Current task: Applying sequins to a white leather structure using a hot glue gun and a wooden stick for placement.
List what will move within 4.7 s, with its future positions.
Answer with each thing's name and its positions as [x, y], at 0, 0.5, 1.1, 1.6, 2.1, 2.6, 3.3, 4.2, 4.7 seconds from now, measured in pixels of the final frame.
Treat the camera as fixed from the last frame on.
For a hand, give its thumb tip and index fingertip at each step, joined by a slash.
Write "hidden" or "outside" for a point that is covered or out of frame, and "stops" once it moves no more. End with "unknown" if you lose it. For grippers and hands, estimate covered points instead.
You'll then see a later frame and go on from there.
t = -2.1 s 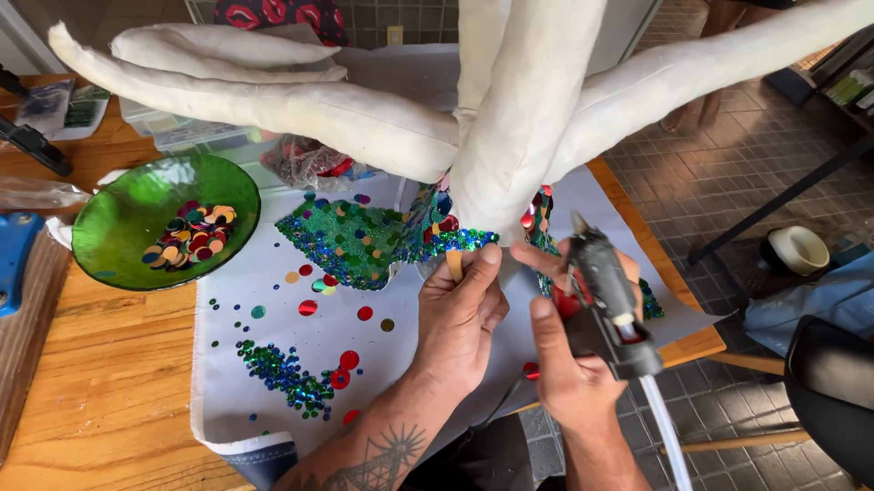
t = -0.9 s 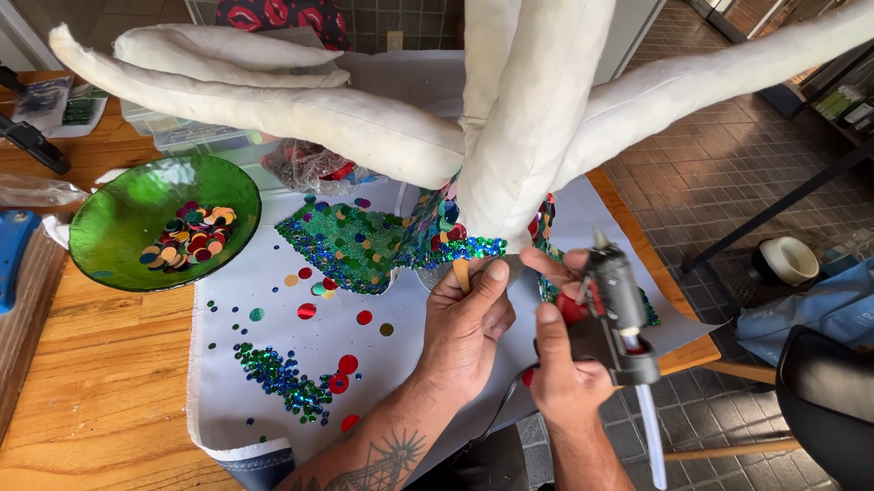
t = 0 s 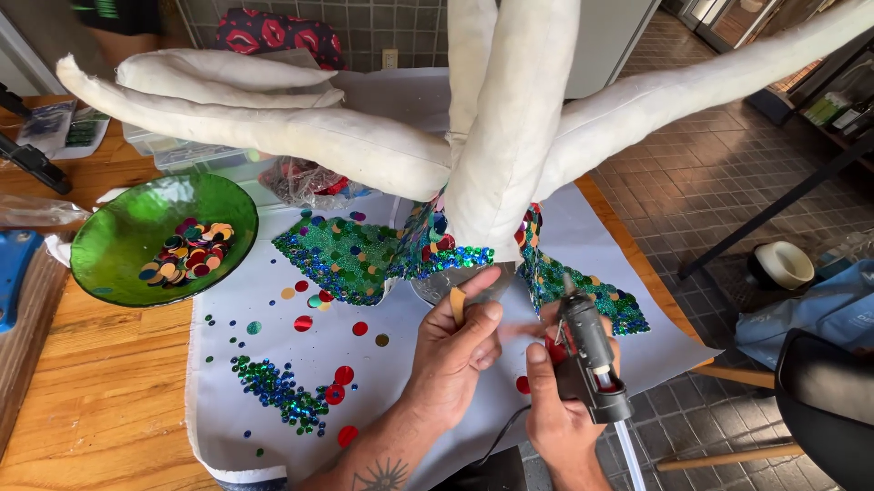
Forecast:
black hot glue gun: [590, 355] [560, 339] [546, 314] [544, 315] [526, 385] [460, 373] [467, 372] [479, 375] [490, 375]
pointed wooden stick: [457, 304] [460, 315] [460, 299] [460, 301] [415, 364] [256, 367] [244, 371] [317, 380] [322, 382]
left hand: [495, 309]/[497, 272] [454, 322]/[465, 359] [449, 304]/[477, 335] [451, 304]/[476, 335] [404, 372]/[436, 384] [255, 373]/[270, 354] [236, 377]/[256, 366] [315, 384]/[334, 381] [315, 386]/[336, 382]
right hand: [538, 353]/[556, 334] [550, 354]/[530, 331] [536, 325]/[516, 330] [530, 323]/[517, 335] [497, 396]/[498, 389] [441, 391]/[434, 380] [448, 388]/[439, 383] [456, 392]/[448, 390] [465, 391]/[458, 385]

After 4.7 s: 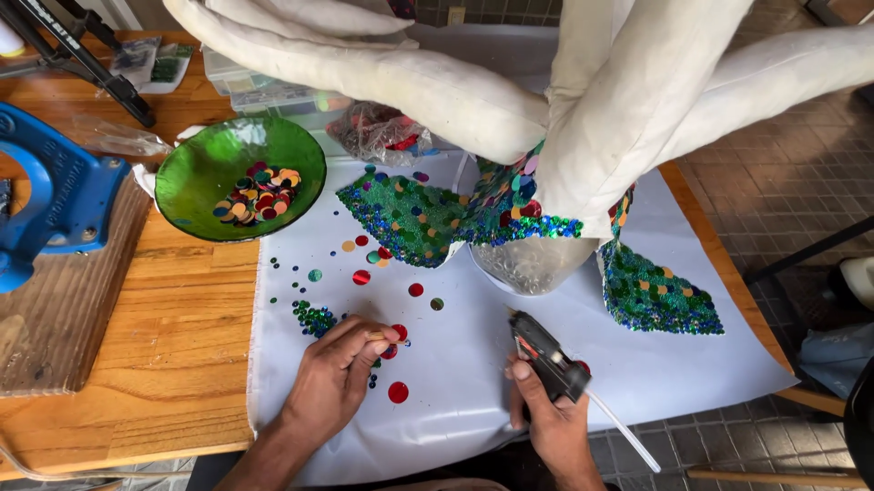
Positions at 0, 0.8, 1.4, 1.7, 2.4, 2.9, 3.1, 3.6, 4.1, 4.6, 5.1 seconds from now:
black hot glue gun: [549, 355] [688, 307] [688, 300] [687, 300] [682, 302] [588, 365] [532, 365] [481, 356] [489, 351] [500, 351] [671, 332]
pointed wooden stick: [384, 337] [566, 250] [571, 245] [572, 249] [558, 238] [370, 286] [334, 310] [306, 335] [309, 314] [313, 313] [416, 290]
small blue sequin: hidden hidden hidden hidden hidden hidden hidden hidden hidden [348, 311] [471, 282]
left hand: [377, 340]/[397, 339] [569, 251]/[589, 240] [568, 240]/[594, 235] [566, 238]/[594, 236] [558, 235]/[578, 228] [362, 294]/[378, 282] [324, 313]/[344, 309] [300, 337]/[320, 334] [305, 317]/[324, 313] [309, 318]/[326, 312] [401, 295]/[421, 286]
right hand: [521, 367]/[513, 359] [618, 330]/[632, 307] [618, 325]/[633, 307] [617, 325]/[631, 306] [613, 325]/[624, 308] [541, 376]/[544, 366] [503, 379]/[498, 359] [471, 370]/[464, 384] [483, 363]/[469, 377] [494, 365]/[476, 376] [668, 346]/[623, 327]

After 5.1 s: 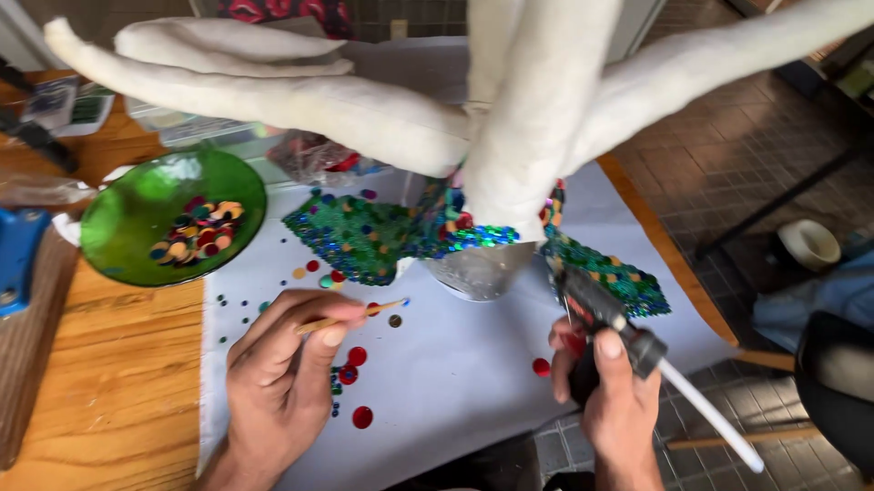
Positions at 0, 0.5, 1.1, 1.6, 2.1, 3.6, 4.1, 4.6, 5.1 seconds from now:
black hot glue gun: [609, 322] [583, 281] [582, 277] [596, 291] [644, 325] [616, 292] [621, 350] [557, 313] [567, 313]
pointed wooden stick: [350, 316] [466, 252] [479, 246] [495, 262] [465, 300] [502, 306] [472, 331] [450, 420] [421, 406]
small blue sequin: [406, 301] [522, 238] hidden hidden hidden hidden hidden hidden hidden
left hand: [333, 324]/[356, 311] [458, 257]/[474, 244] [478, 246]/[497, 232] [489, 249]/[515, 242] [465, 306]/[486, 299] [478, 291]/[501, 302] [457, 332]/[477, 331] [448, 413]/[465, 422] [416, 399]/[433, 404]
right hand: [606, 336]/[568, 322] [581, 293]/[547, 312] [578, 287]/[547, 319] [596, 304]/[561, 308] [596, 337]/[586, 316] [541, 312]/[564, 293] [581, 365]/[573, 333] [537, 325]/[518, 320] [549, 327]/[526, 319]

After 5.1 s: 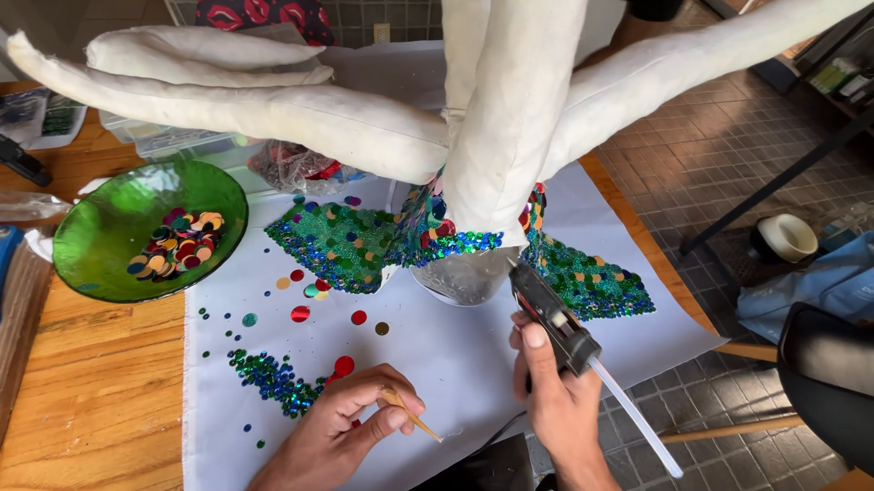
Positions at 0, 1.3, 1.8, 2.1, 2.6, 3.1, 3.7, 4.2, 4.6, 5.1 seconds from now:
black hot glue gun: [553, 316] [516, 313] [503, 316] [521, 318] [557, 314] [554, 308] [552, 307] [551, 303] [548, 307] [500, 352]
pointed wooden stick: [410, 415] [395, 412] [395, 413] [397, 412] [400, 404] [400, 405] [401, 404] [400, 404] [399, 405] [279, 345]
left hand: [404, 408]/[422, 412] [391, 407]/[408, 413] [390, 409]/[409, 413] [392, 407]/[408, 413] [393, 400]/[411, 404] [395, 399]/[412, 403] [395, 400]/[412, 404] [395, 400]/[412, 404] [393, 400]/[410, 404] [272, 350]/[281, 339]
right hand: [536, 331]/[513, 323] [494, 326]/[479, 325] [482, 329]/[469, 323] [497, 331]/[487, 322] [532, 323]/[508, 327] [533, 317]/[506, 326] [531, 316]/[507, 328] [528, 310]/[507, 336] [523, 317]/[505, 334] [483, 366]/[471, 360]

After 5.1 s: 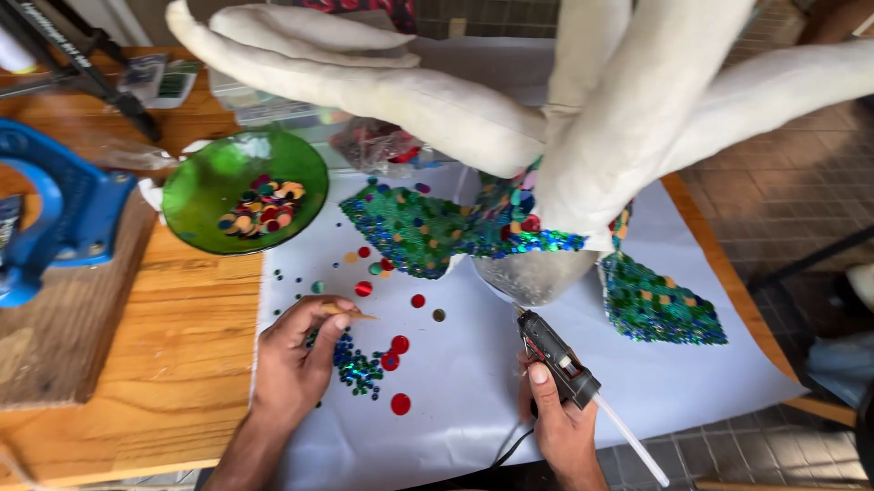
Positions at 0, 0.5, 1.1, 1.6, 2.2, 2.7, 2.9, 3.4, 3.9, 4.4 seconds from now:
black hot glue gun: [556, 356] [529, 348] [581, 368] [685, 337] [689, 323] [687, 320] [686, 320] [681, 320] [682, 355] [619, 415]
pointed wooden stick: [347, 312] [309, 319] [328, 314] [634, 278] [673, 277] [678, 289] [688, 290] [683, 291] [646, 307] [534, 358]
small green sequin: hidden hidden [368, 316] [602, 264] hidden hidden hidden hidden hidden hidden
left hand: [341, 317]/[349, 307] [314, 319]/[323, 318] [326, 312]/[339, 309] [547, 263]/[563, 261] [591, 260]/[598, 257] [587, 269]/[593, 267] [590, 273]/[596, 267] [592, 269]/[604, 266] [556, 293]/[568, 292] [500, 352]/[512, 362]
right hand: [538, 367]/[524, 359] [513, 363]/[498, 350] [552, 380]/[535, 359] [615, 359]/[627, 334] [618, 344]/[632, 326] [620, 344]/[624, 327] [614, 342]/[627, 324] [609, 341]/[617, 322] [614, 376]/[615, 359] [583, 434]/[568, 408]

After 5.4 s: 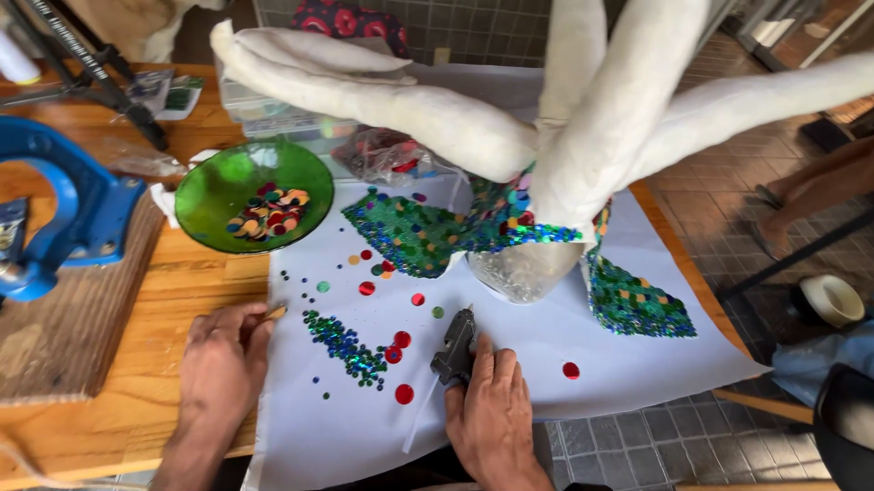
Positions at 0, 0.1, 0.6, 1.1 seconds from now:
black hot glue gun: [455, 348] [449, 352] [359, 384] [330, 290]
left hand: [270, 329]/[264, 311] [271, 328]/[262, 314] [297, 450]/[371, 370] unknown
right hand: [456, 390]/[482, 335] [453, 392]/[476, 337] [375, 452]/[369, 377] [330, 310]/[326, 316]

